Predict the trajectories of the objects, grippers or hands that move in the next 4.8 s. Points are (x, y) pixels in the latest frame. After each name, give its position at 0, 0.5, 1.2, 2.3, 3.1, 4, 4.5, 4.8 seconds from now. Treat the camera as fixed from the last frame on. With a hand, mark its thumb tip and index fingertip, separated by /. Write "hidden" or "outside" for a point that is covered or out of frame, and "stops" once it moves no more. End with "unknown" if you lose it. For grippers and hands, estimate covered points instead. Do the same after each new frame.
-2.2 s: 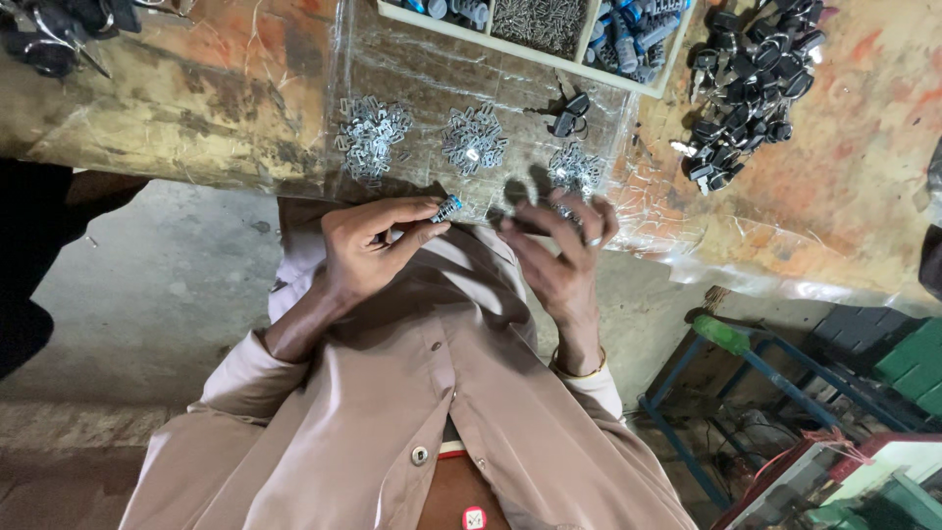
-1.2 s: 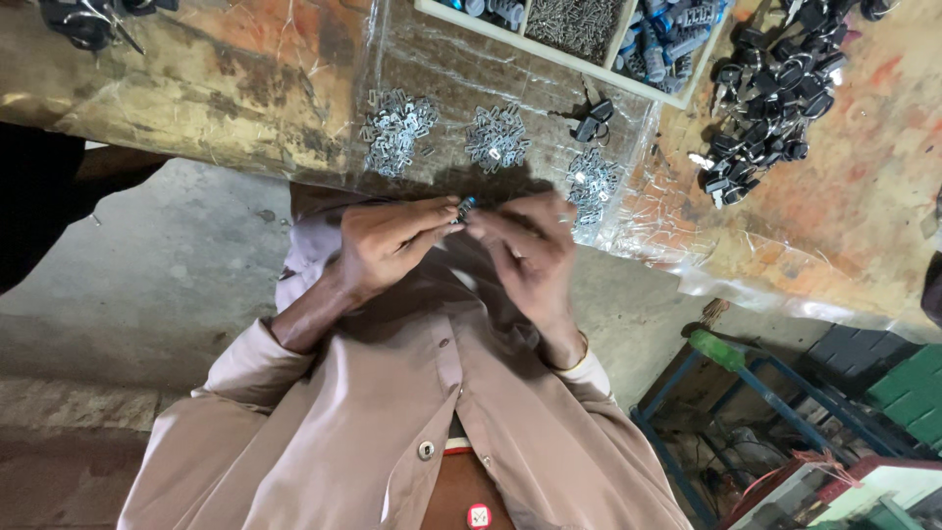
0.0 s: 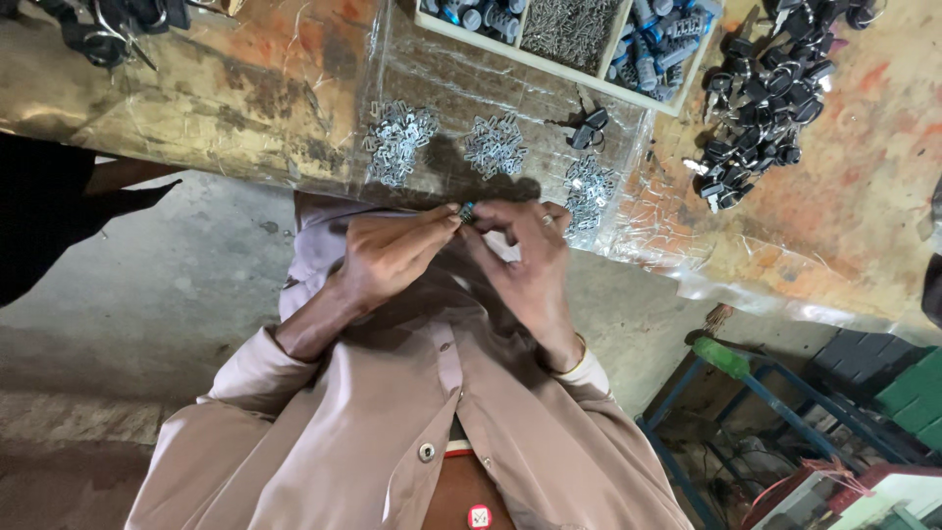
blue-tipped lock cylinder: hidden hidden hidden hidden hidden outside outside (574, 0)
black-headed keys on a ring: (589, 127) (600, 128) (527, 217) hidden hidden hidden hidden hidden
black-headed keys on a ring: hidden hidden hidden hidden (726, 165) (597, 119) stops
left hand: (446, 231)/(452, 219) (472, 232)/(475, 211) (459, 215)/(463, 197) (480, 210)/(474, 191) (590, 76)/(598, 57) outside (558, 5)/outside (558, 23)/outside
right hand: (463, 235)/(481, 206) (579, 150)/(602, 122) (508, 223)/(513, 203) outside (735, 134)/(739, 155) (613, 62)/(621, 44) (592, 18)/(602, 1) outside

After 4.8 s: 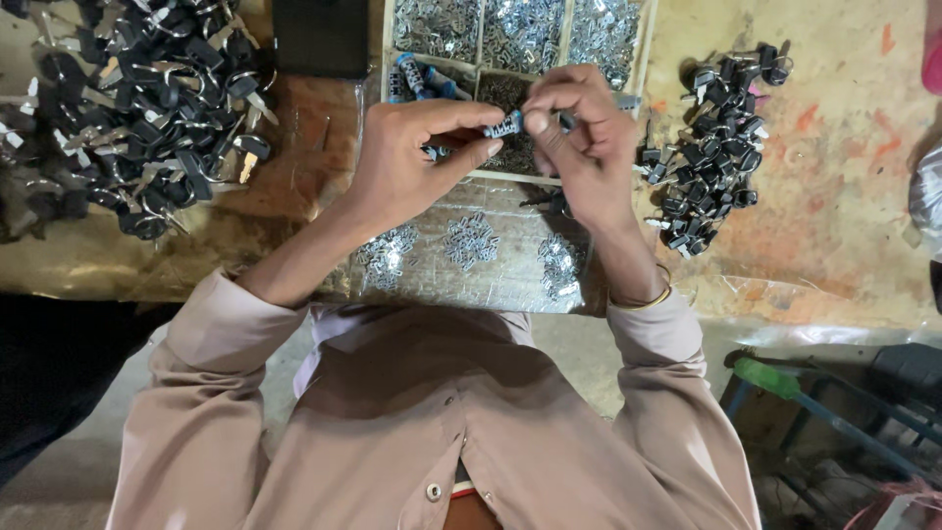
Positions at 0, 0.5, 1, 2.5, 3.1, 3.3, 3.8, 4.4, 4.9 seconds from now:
right hand: (532, 118)/(533, 106) (512, 130)/(507, 115) (509, 134)/(508, 125) (510, 136)/(504, 115) (528, 120)/(535, 112) (526, 119)/(522, 110) (511, 131)/(506, 113) (514, 130)/(506, 112) (529, 127)/(536, 119)

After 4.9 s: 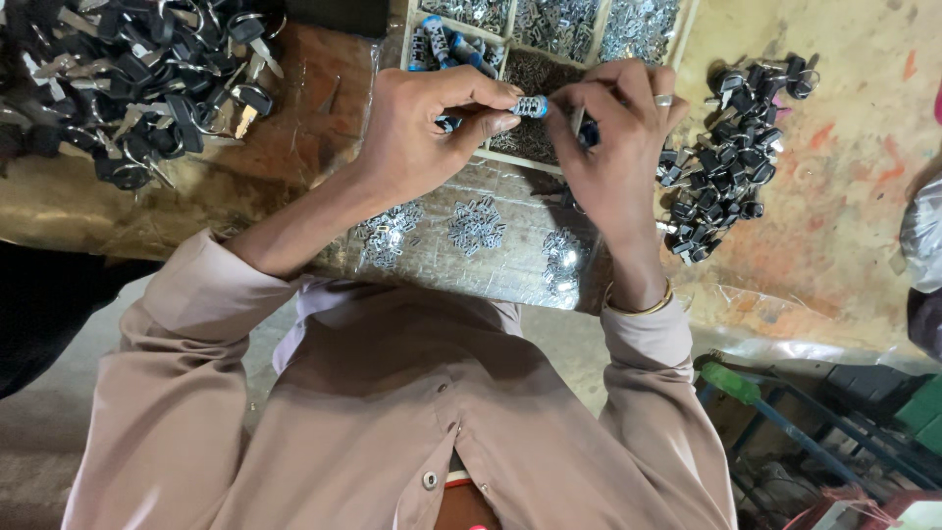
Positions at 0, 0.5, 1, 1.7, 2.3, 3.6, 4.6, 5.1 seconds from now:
blue-tipped lock cylinder: (528, 106) (532, 116) (533, 122) (524, 120) (531, 117) (447, 295) (439, 283) (442, 283)
left hand: (508, 115)/(510, 97) (511, 120)/(513, 102) (510, 125)/(512, 111) (511, 129)/(509, 111) (508, 127)/(508, 108) (435, 304)/(436, 287) (428, 294)/(424, 279) (432, 295)/(426, 278)
right hand: (552, 115)/(561, 108) (558, 99)/(569, 85) (554, 112)/(553, 100) (538, 119)/(542, 108) (561, 132)/(570, 116) (513, 310)/(506, 303) (462, 289)/(449, 265) (473, 296)/(471, 288)

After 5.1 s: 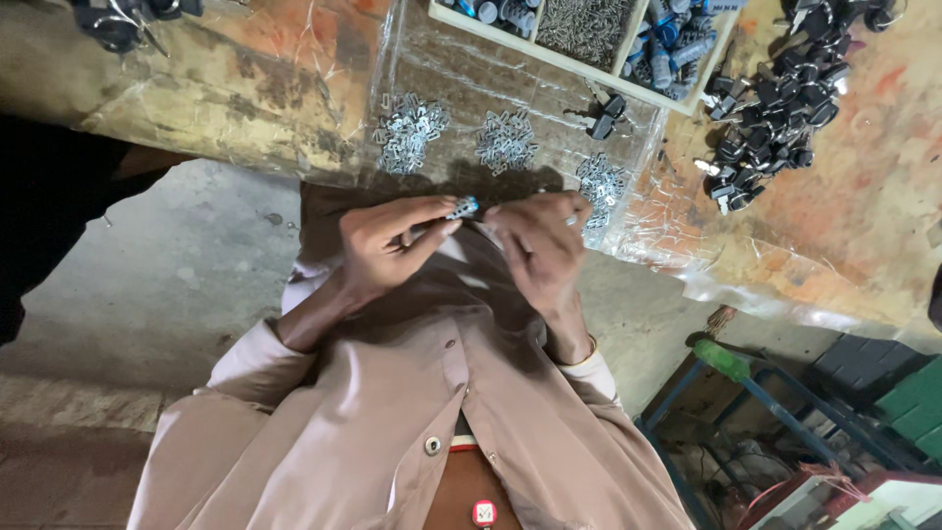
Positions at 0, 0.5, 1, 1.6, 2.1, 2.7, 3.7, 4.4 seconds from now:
blue-tipped lock cylinder: (462, 209) (480, 213) (485, 214) (478, 209) (461, 206) (483, 211) (476, 207) (475, 204)
left hand: (449, 222)/(446, 201) (466, 228)/(465, 209) (463, 232)/(468, 214) (459, 226)/(458, 209) (447, 218)/(445, 199) (470, 227)/(470, 206) (462, 222)/(459, 201) (460, 220)/(459, 198)
right hand: (495, 226)/(494, 216) (494, 225)/(512, 203) (490, 233)/(508, 215) (479, 229)/(497, 210) (490, 239)/(519, 198) (503, 232)/(505, 215) (521, 241)/(537, 231) (485, 221)/(499, 211)

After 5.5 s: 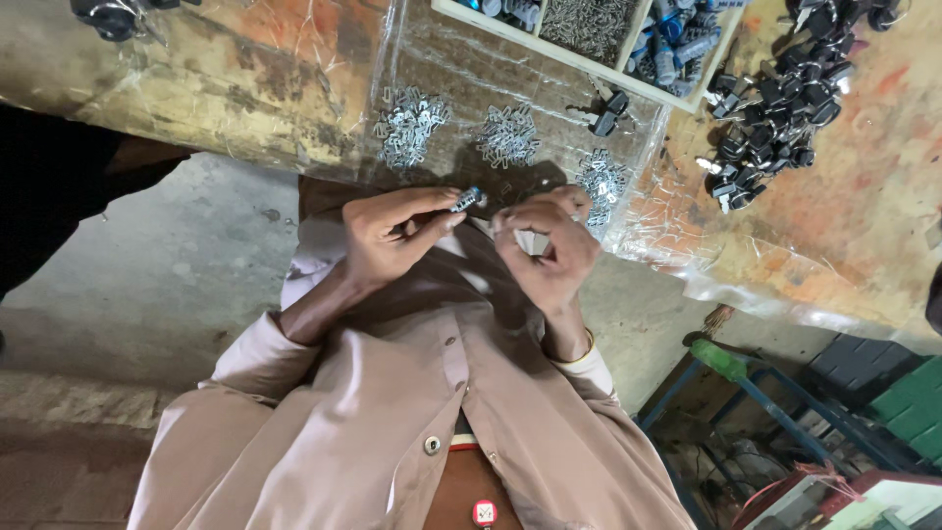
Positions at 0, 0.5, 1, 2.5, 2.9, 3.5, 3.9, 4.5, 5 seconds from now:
blue-tipped lock cylinder: (467, 200) (470, 199) (474, 197) (473, 199) (474, 197) (479, 220) (484, 200) (487, 209) (541, 199)
black-headed keys on a ring: (608, 113) (608, 113) (608, 113) (608, 113) (608, 113) (610, 113) (563, 204) (548, 218) hidden
left hand: (453, 215)/(450, 195) (457, 215)/(455, 193) (457, 217)/(457, 197) (462, 217)/(455, 195) (458, 218)/(457, 200) (471, 228)/(479, 208) (471, 203)/(485, 184) (472, 204)/(483, 189) (500, 228)/(491, 201)
right hand: (502, 217)/(512, 216) (494, 219)/(496, 204) (479, 222)/(497, 206) (494, 216)/(498, 206) (476, 219)/(506, 199) (577, 146)/(606, 120) (563, 207)/(580, 188) (529, 220)/(537, 200) (587, 190)/(569, 178)

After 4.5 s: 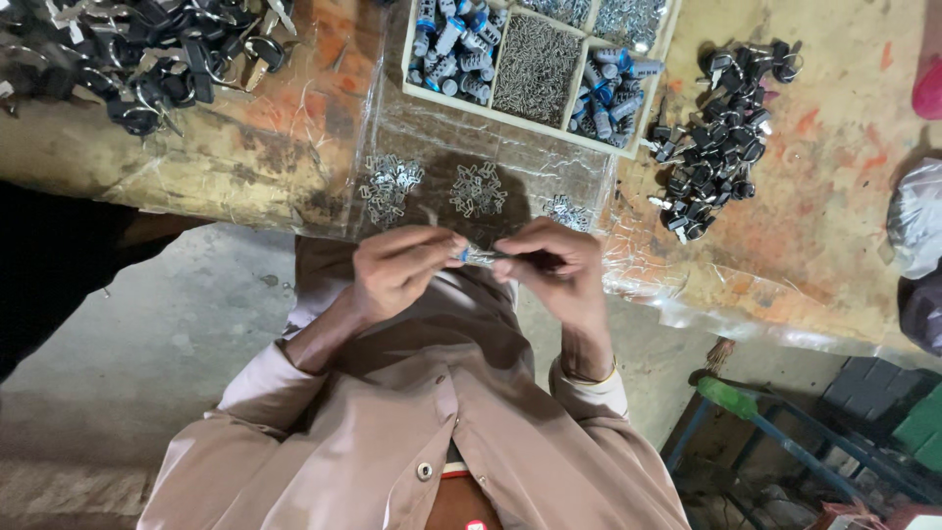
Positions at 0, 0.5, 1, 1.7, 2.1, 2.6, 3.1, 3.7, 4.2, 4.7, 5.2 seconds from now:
blue-tipped lock cylinder: (462, 255) (506, 242) hidden hidden hidden hidden hidden hidden hidden hidden hidden
blue-tipped lock cylinder: hidden hidden hidden hidden hidden (621, 70) (522, 57) (527, 70) (521, 84) (527, 79) (527, 77)
black-headed keys on a ring: hidden hidden hidden (725, 192) (633, 203) (564, 166) stops
left hand: (448, 252)/(456, 238) (475, 272)/(463, 247) (469, 260)/(462, 239) (510, 193)/(518, 176) (617, 105)/(619, 86) (624, 77)/(628, 50) (517, 72)/(522, 45) (519, 87)/(522, 55) (517, 96)/(512, 71) stops
right hand: (502, 263)/(506, 244) (546, 232)/(528, 222) outside (703, 184)/(709, 167) (597, 202)/(613, 176) (559, 177)/(568, 163) (554, 95)/(561, 83) (562, 66)/(571, 56) (541, 80)/(539, 62) (551, 89)/(551, 61) (564, 75)/(572, 63)

